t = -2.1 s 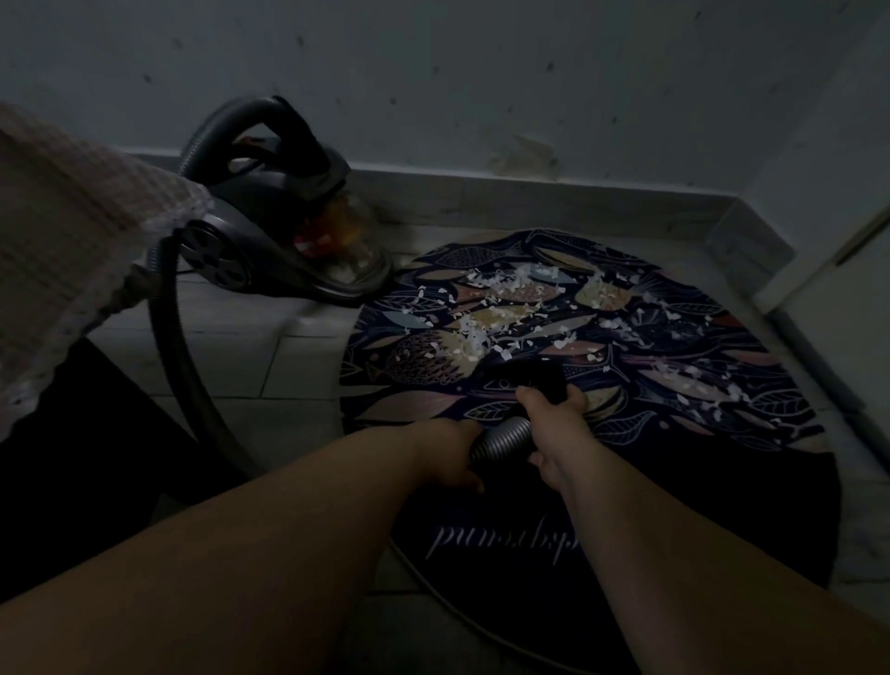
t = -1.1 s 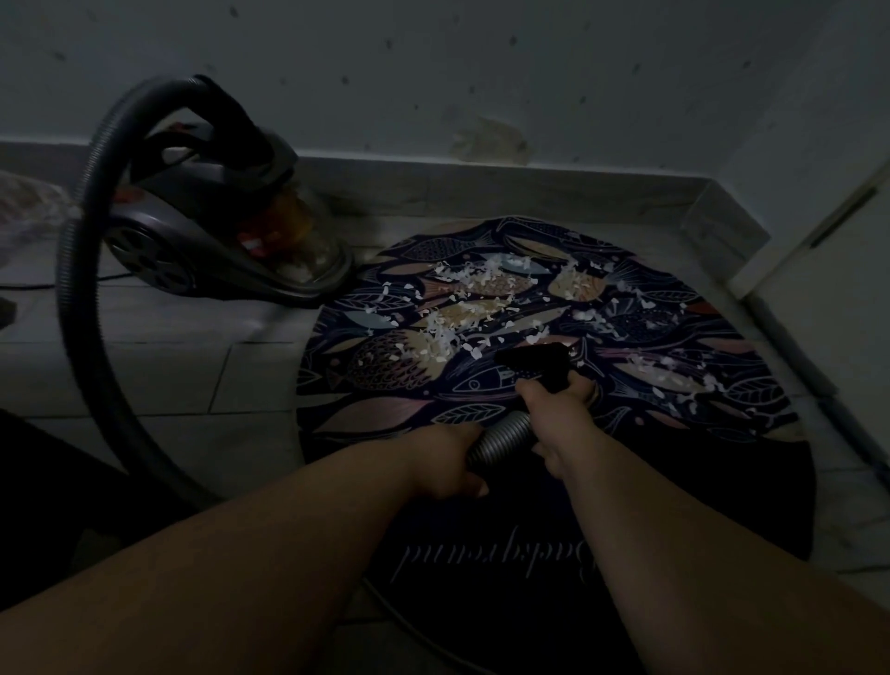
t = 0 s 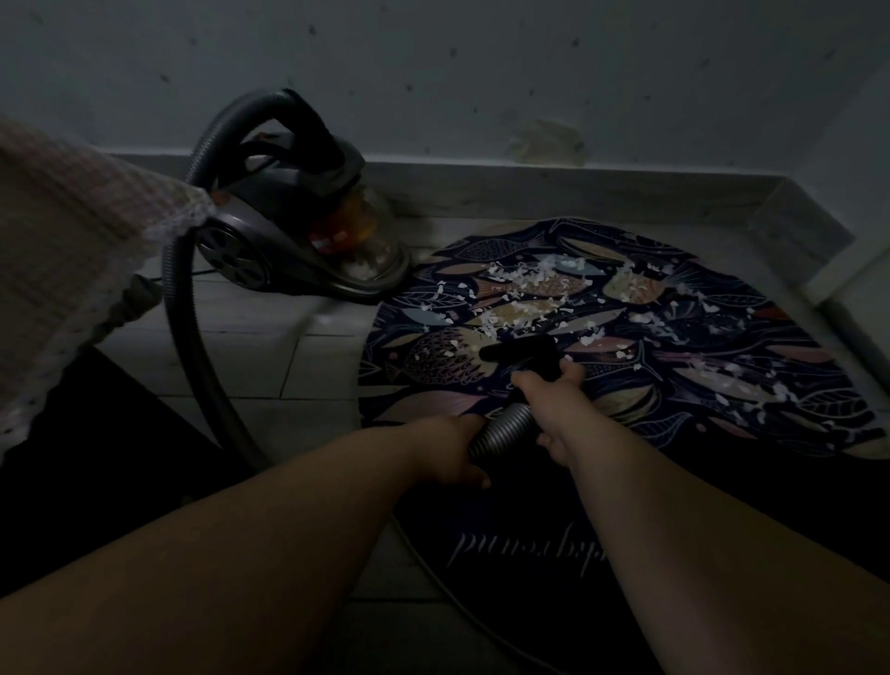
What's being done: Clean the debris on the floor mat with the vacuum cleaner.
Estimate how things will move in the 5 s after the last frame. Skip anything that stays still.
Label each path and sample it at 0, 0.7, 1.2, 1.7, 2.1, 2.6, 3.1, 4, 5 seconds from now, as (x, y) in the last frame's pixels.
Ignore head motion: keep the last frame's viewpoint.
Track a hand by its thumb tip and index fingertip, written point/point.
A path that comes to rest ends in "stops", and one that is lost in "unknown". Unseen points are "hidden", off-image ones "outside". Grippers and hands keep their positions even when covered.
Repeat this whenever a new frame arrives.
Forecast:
vacuum hose with black nozzle: (516, 422) (464, 419) (469, 425) (562, 433) (614, 437) (584, 424) (581, 417) (592, 415) (541, 402)
left hand: (490, 478)/(489, 424) (438, 477)/(440, 418) (440, 480)/(450, 417) (537, 484)/(539, 425) (589, 491)/(586, 439) (564, 474)/(562, 419) (563, 467)/(559, 409) (571, 460)/(568, 406) (524, 453)/(521, 400)
right hand: (514, 372)/(556, 362) (464, 372)/(504, 359) (471, 377)/(507, 366) (572, 386)/(617, 380) (628, 395)/(676, 393) (602, 377)/(645, 377) (588, 370)/(630, 367) (605, 369)/(650, 369) (542, 354)/(579, 350)

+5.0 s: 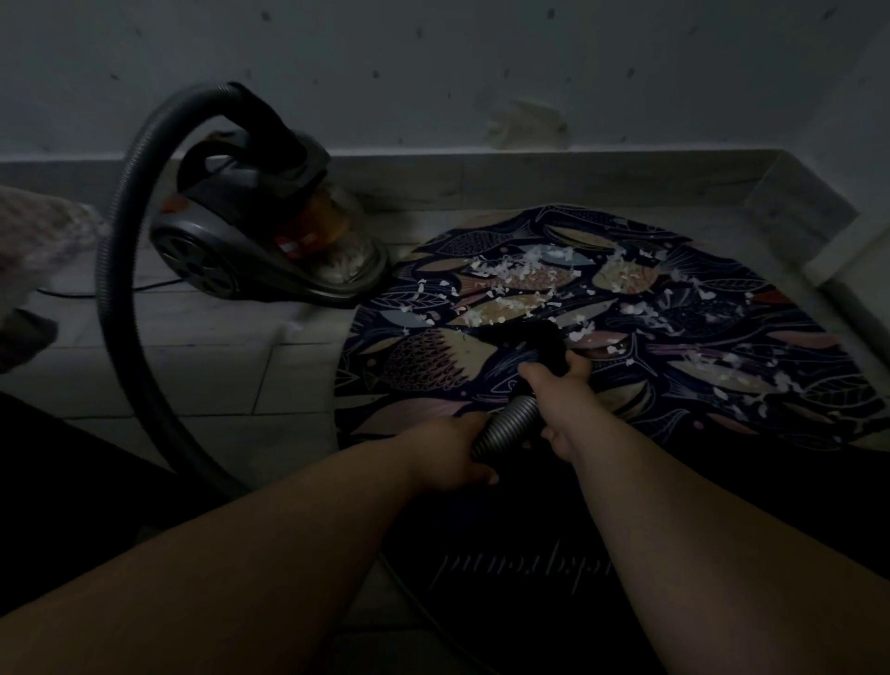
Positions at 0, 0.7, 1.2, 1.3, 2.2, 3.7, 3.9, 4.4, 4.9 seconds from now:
vacuum hose with black nozzle: (519, 415) (479, 426) (508, 428) (520, 432) (544, 359) (550, 377) (545, 379) (506, 378) (463, 380)
left hand: (498, 475)/(497, 414) (450, 496)/(446, 430) (463, 512)/(467, 430) (470, 527)/(475, 437) (516, 412)/(504, 381) (534, 419)/(540, 366) (532, 422)/(533, 368) (497, 424)/(494, 382) (451, 426)/(451, 380)
right hand: (519, 361)/(561, 353) (470, 374)/(511, 358) (512, 363)/(576, 351) (523, 360)/(587, 350) (551, 300)/(611, 300) (563, 332)/(605, 329) (543, 331)/(585, 325) (502, 331)/(540, 321) (452, 338)/(490, 323)

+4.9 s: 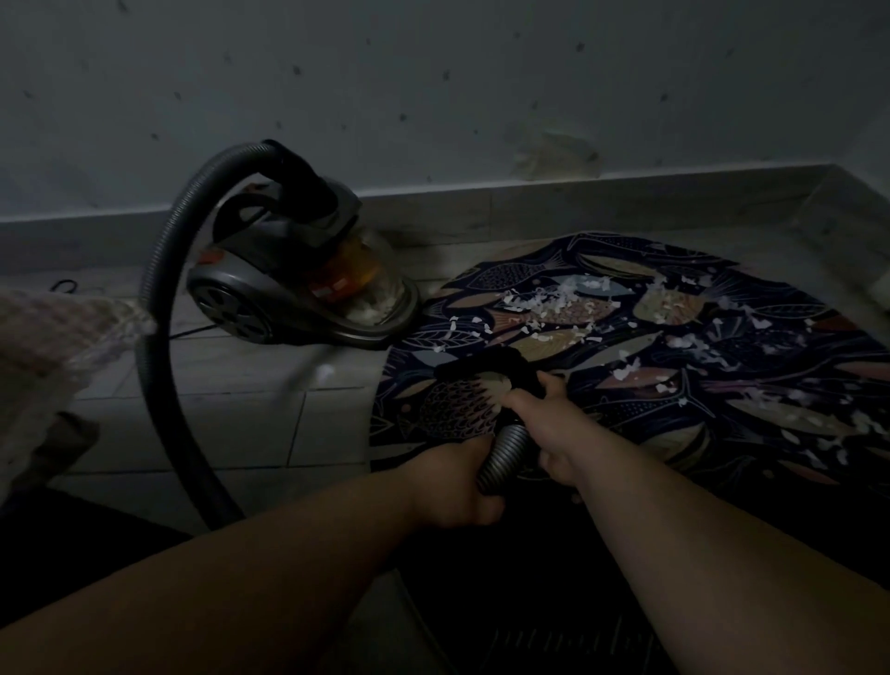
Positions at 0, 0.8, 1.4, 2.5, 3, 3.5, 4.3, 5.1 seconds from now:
vacuum hose with black nozzle: (512, 441) (551, 457) (637, 461) (600, 425) (555, 422) (538, 425) (486, 422) (588, 410)
left hand: (504, 499)/(499, 443) (536, 523)/(531, 465) (625, 510)/(637, 455) (593, 475)/(586, 420) (548, 469)/(544, 418) (528, 478)/(523, 426) (474, 469)/(473, 420) (569, 454)/(571, 412)
right hand: (497, 394)/(535, 373) (549, 405)/(589, 387) (641, 408)/(689, 398) (599, 373)/(642, 358) (555, 370)/(595, 354) (537, 372)/(575, 356) (477, 368)/(516, 351) (592, 367)/(642, 354)

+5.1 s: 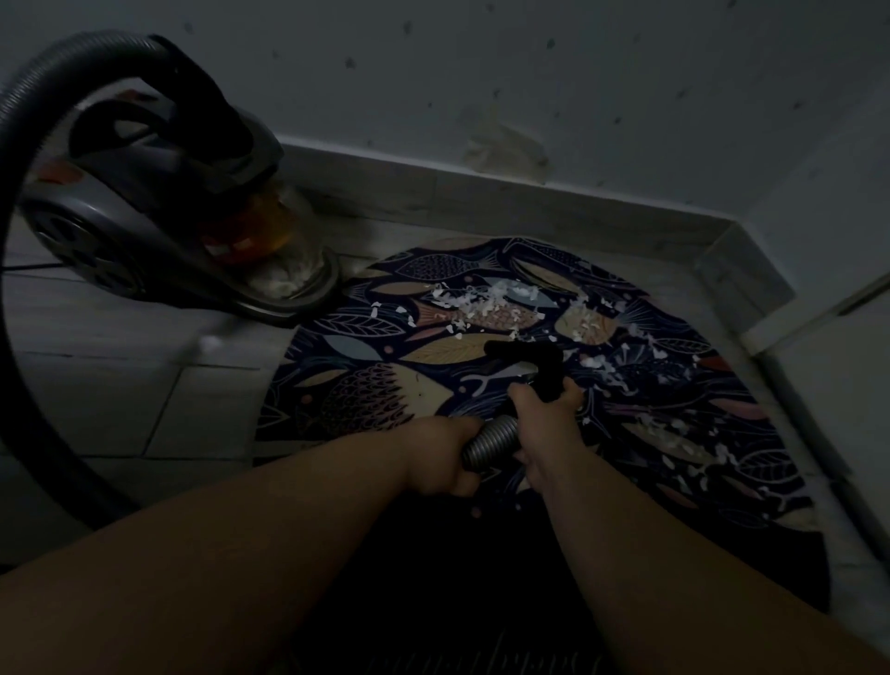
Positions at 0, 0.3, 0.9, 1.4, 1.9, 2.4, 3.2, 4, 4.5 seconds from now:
vacuum hose with black nozzle: (503, 431) (479, 419) (401, 389) (421, 397) (499, 419) (490, 402) (372, 368) (588, 438) (812, 600)
left hand: (479, 481)/(487, 433) (459, 468)/(466, 415) (377, 438)/(384, 395) (392, 446)/(403, 408) (475, 466)/(484, 414) (468, 445)/(480, 396) (352, 422)/(360, 377) (562, 501)/(576, 414) outside/(815, 580)
right hand: (514, 386)/(563, 377) (487, 371)/(531, 361) (402, 341)/(449, 327) (426, 350)/(469, 339) (510, 376)/(557, 367) (499, 358)/(545, 349) (371, 319)/(417, 304) (599, 383)/(661, 372) (828, 536)/(885, 529)

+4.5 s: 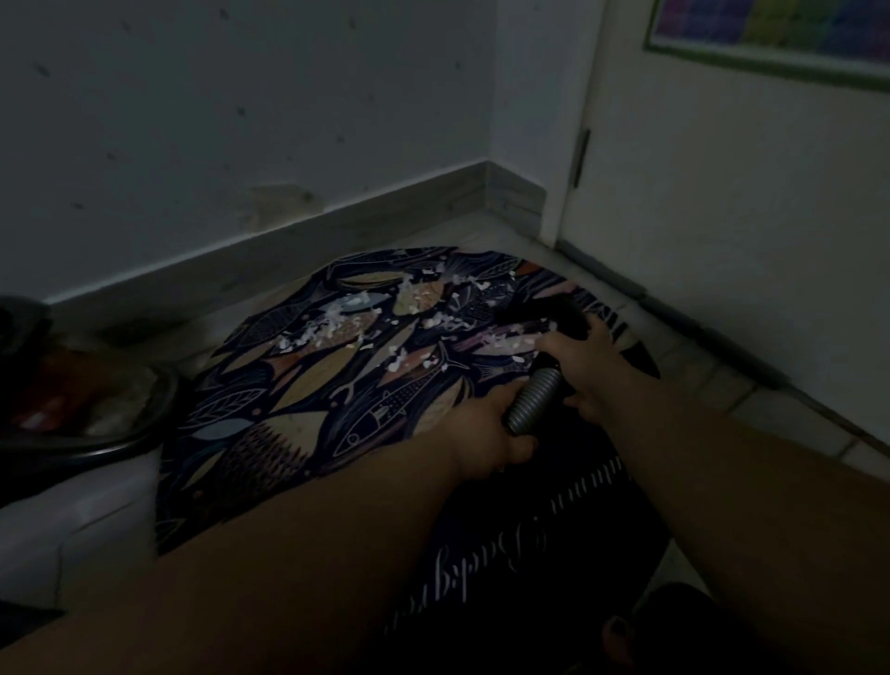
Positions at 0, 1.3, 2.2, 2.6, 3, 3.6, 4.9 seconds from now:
vacuum hose with black nozzle: (542, 385) (646, 409) (619, 415) (597, 425) (585, 424) (562, 414) (640, 386)
left hand: (538, 440)/(530, 372) (640, 448)/(631, 391) (622, 460)/(606, 398) (597, 476)/(582, 413) (584, 474)/(571, 412) (559, 460)/(548, 401) (634, 419)/(624, 367)
right hand: (533, 341)/(578, 314) (650, 366)/(700, 355) (606, 376)/(641, 352) (580, 385)/(617, 357) (572, 384)/(606, 358) (547, 376)/(583, 348) (648, 346)/(697, 338)

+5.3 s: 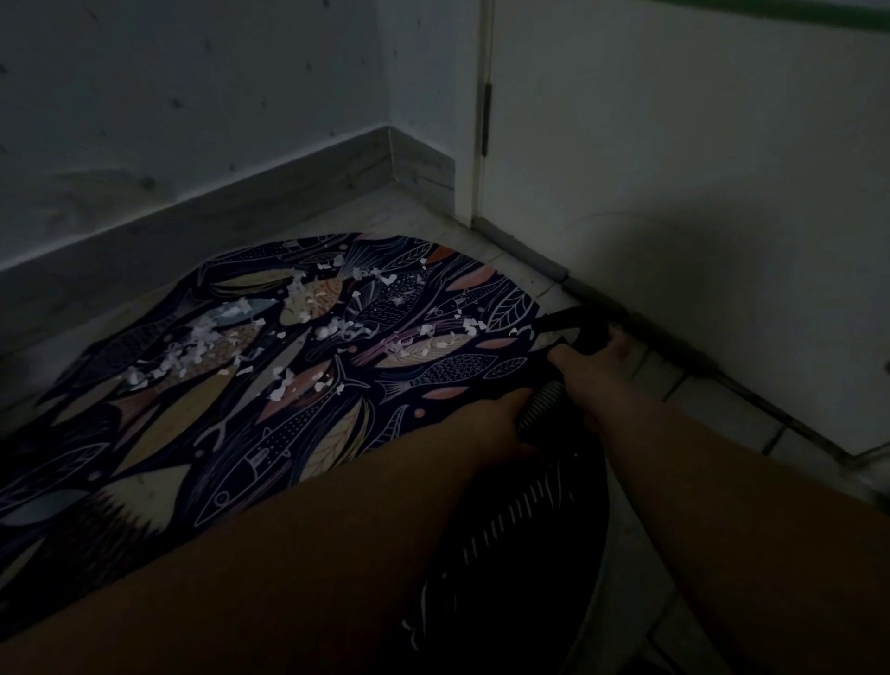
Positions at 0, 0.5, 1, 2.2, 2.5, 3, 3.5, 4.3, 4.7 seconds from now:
vacuum hose with black nozzle: (548, 398) (551, 385) (523, 399) (440, 433) (415, 444) (358, 471) (308, 484) (341, 465) (292, 477)
left hand: (540, 448)/(530, 378) (543, 437)/(531, 368) (519, 453)/(508, 383) (431, 505)/(422, 420) (408, 518)/(391, 424) (346, 560)/(333, 460) (294, 576)/(284, 474) (329, 546)/(315, 449) (279, 563)/(266, 469)
right hand: (552, 346)/(608, 330) (553, 335)/(605, 317) (515, 355)/(565, 326) (426, 388)/(472, 344) (395, 399)/(442, 348) (339, 420)/(388, 370) (285, 433)/(340, 377) (322, 410)/(378, 361) (272, 426)/(327, 371)

